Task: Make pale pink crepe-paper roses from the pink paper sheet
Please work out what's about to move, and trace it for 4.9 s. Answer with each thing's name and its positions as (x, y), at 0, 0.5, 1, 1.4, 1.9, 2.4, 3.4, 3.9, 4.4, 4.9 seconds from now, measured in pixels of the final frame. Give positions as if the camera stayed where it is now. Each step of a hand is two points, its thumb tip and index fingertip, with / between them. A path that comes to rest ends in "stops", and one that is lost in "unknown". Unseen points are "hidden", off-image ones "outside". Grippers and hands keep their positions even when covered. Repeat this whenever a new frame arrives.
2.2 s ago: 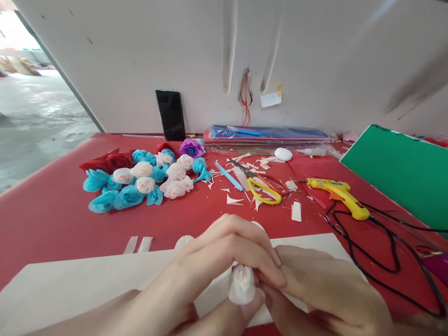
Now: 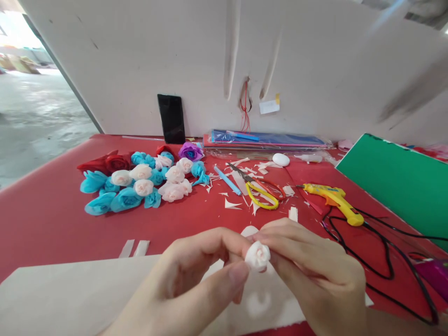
pale pink paper rosebud on wire stem: (258, 256) (257, 256) (242, 278) (237, 287) (233, 280) (236, 270) (250, 238) (225, 247) stops
left hand: (261, 261)/(267, 276) (256, 255)/(259, 267) (247, 270)/(257, 274) (247, 283)/(243, 287) (250, 269)/(239, 283) (254, 268)/(242, 275) (218, 203)/(231, 207) (188, 241)/(187, 236) (191, 239)/(191, 234) (188, 237)/(187, 237)
right hand: (258, 242)/(248, 250) (270, 245)/(257, 250) (258, 267)/(243, 277) (257, 268)/(241, 279) (253, 264)/(239, 268) (257, 265)/(243, 257) (247, 246)/(243, 287) (222, 256)/(222, 282) (222, 254)/(219, 273) (222, 259)/(228, 285)

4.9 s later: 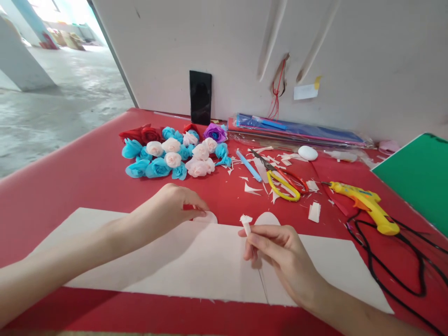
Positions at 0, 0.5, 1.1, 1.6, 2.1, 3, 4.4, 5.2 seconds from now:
pale pink paper rosebud on wire stem: (246, 224) (264, 232) (278, 189) (261, 211) (269, 215) (336, 216) (282, 190) (286, 195)
pale pink crepe-paper petal: (206, 222) (215, 214) (229, 230) (225, 245) (240, 246) hidden hidden hidden
left hand: (208, 211)/(206, 212) (209, 195)/(210, 206) (221, 223)/(230, 230) (220, 239)/(230, 244) (248, 253)/(250, 242) (302, 200)/(325, 241) (294, 193)/(295, 223) (295, 195)/(289, 233)
right hand: (243, 234)/(245, 258) (250, 236)/(241, 241) (274, 194)/(269, 211) (255, 221)/(254, 228) (265, 221)/(255, 224) (318, 209)/(286, 194) (269, 213)/(286, 192) (281, 210)/(280, 225)

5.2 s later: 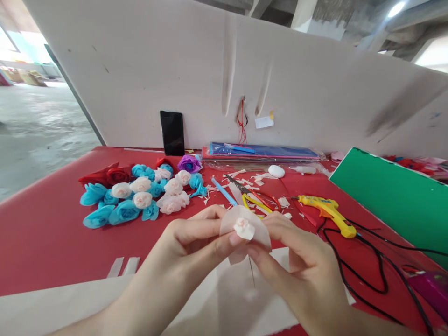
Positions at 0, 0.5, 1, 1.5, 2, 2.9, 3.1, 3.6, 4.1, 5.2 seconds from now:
pale pink paper rosebud on wire stem: (244, 228) (240, 224) (246, 232) (251, 243) (248, 249) (242, 253) (238, 259) (231, 261) (226, 267) (220, 261)
pale pink crepe-paper petal: (251, 225) (252, 233) (236, 235) (235, 241) (231, 248) (227, 267) (223, 273) (220, 287) (217, 295) (218, 287)
left hand: (249, 227)/(248, 266) (244, 218)/(255, 246) (253, 240)/(247, 288) (259, 252)/(256, 267) (253, 272)/(251, 278) (243, 296)/(239, 277) (236, 306)/(247, 292) outside/(247, 279) (221, 290)/(245, 299) (235, 292)/(230, 301)
right hand: (241, 243)/(241, 259) (247, 238)/(237, 240) (230, 261)/(232, 266) (229, 269)/(222, 285) (228, 278)/(231, 304) (232, 297)/(214, 319) (234, 326)/(235, 334) (235, 305)/(237, 318) (230, 309)/(234, 311) (229, 298)/(238, 334)

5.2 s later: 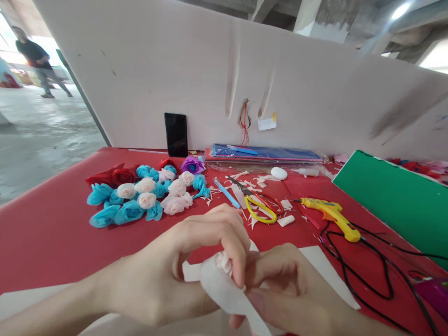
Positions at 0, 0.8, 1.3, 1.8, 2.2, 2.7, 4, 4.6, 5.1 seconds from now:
pale pink paper rosebud on wire stem: (225, 262) (241, 225) (241, 228) (242, 228) (249, 232) (255, 274) (260, 329) (241, 287) (245, 243)
pale pink crepe-paper petal: (223, 287) (242, 243) (242, 240) (244, 239) (252, 238) (258, 263) (266, 321) (251, 274) (262, 242)
left hand: (240, 293)/(236, 302) (252, 240)/(245, 198) (251, 236)/(243, 207) (252, 243)/(246, 205) (251, 230)/(253, 195) (254, 247)/(263, 237) unknown
right hand: (235, 299)/(243, 335) (248, 254)/(247, 297) (238, 255)/(245, 279) (238, 245)/(236, 284) (243, 245)/(236, 284) (256, 277)/(244, 293) (260, 321)/(268, 331) (249, 272)/(250, 287) (256, 248)/(242, 252)

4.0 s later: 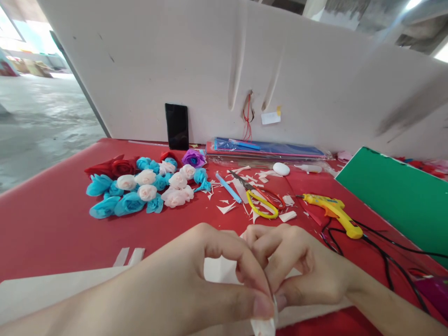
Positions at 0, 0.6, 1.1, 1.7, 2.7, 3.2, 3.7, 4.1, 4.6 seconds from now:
pale pink paper rosebud on wire stem: (264, 325) (245, 283) (250, 238) (249, 241) (248, 234) (242, 232) (236, 230) (245, 255) (245, 287)
pale pink crepe-paper petal: (270, 317) (255, 270) (267, 237) (266, 243) (264, 247) (256, 245) (251, 237) (258, 248) (255, 270)
right hand: (265, 318)/(271, 326) (254, 268)/(253, 282) (260, 244)/(247, 247) (255, 254)/(244, 250) (266, 261)/(264, 279) (259, 256)/(260, 286) (252, 246)/(257, 281) (260, 236)/(256, 251) (255, 252)/(254, 270)

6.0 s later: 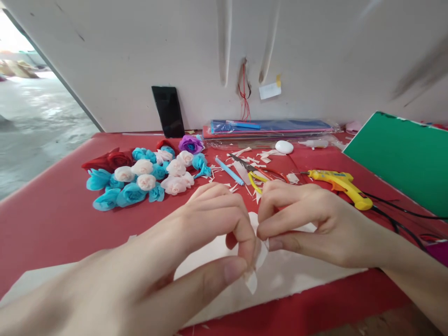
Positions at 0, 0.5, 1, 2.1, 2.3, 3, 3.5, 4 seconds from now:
pale pink paper rosebud on wire stem: (251, 275) (249, 267) (256, 274) (273, 253) (275, 255) (254, 197) (247, 198) (234, 245)
pale pink crepe-paper petal: (260, 254) (256, 249) (263, 253) (264, 243) (263, 246) (259, 203) (253, 204) (250, 231)
left hand: (236, 248)/(243, 279) (246, 257)/(245, 266) (245, 260)/(243, 294) (249, 238)/(266, 227) (265, 243)/(273, 231) (249, 204)/(257, 200) (241, 213)/(256, 191) (244, 203)/(256, 216)
right hand: (252, 242)/(257, 255) (249, 241)/(253, 256) (256, 244)/(260, 258) (261, 238)/(255, 245) (253, 246)/(254, 257) (252, 210)/(261, 233) (245, 213)/(250, 233) (252, 221)/(251, 237)

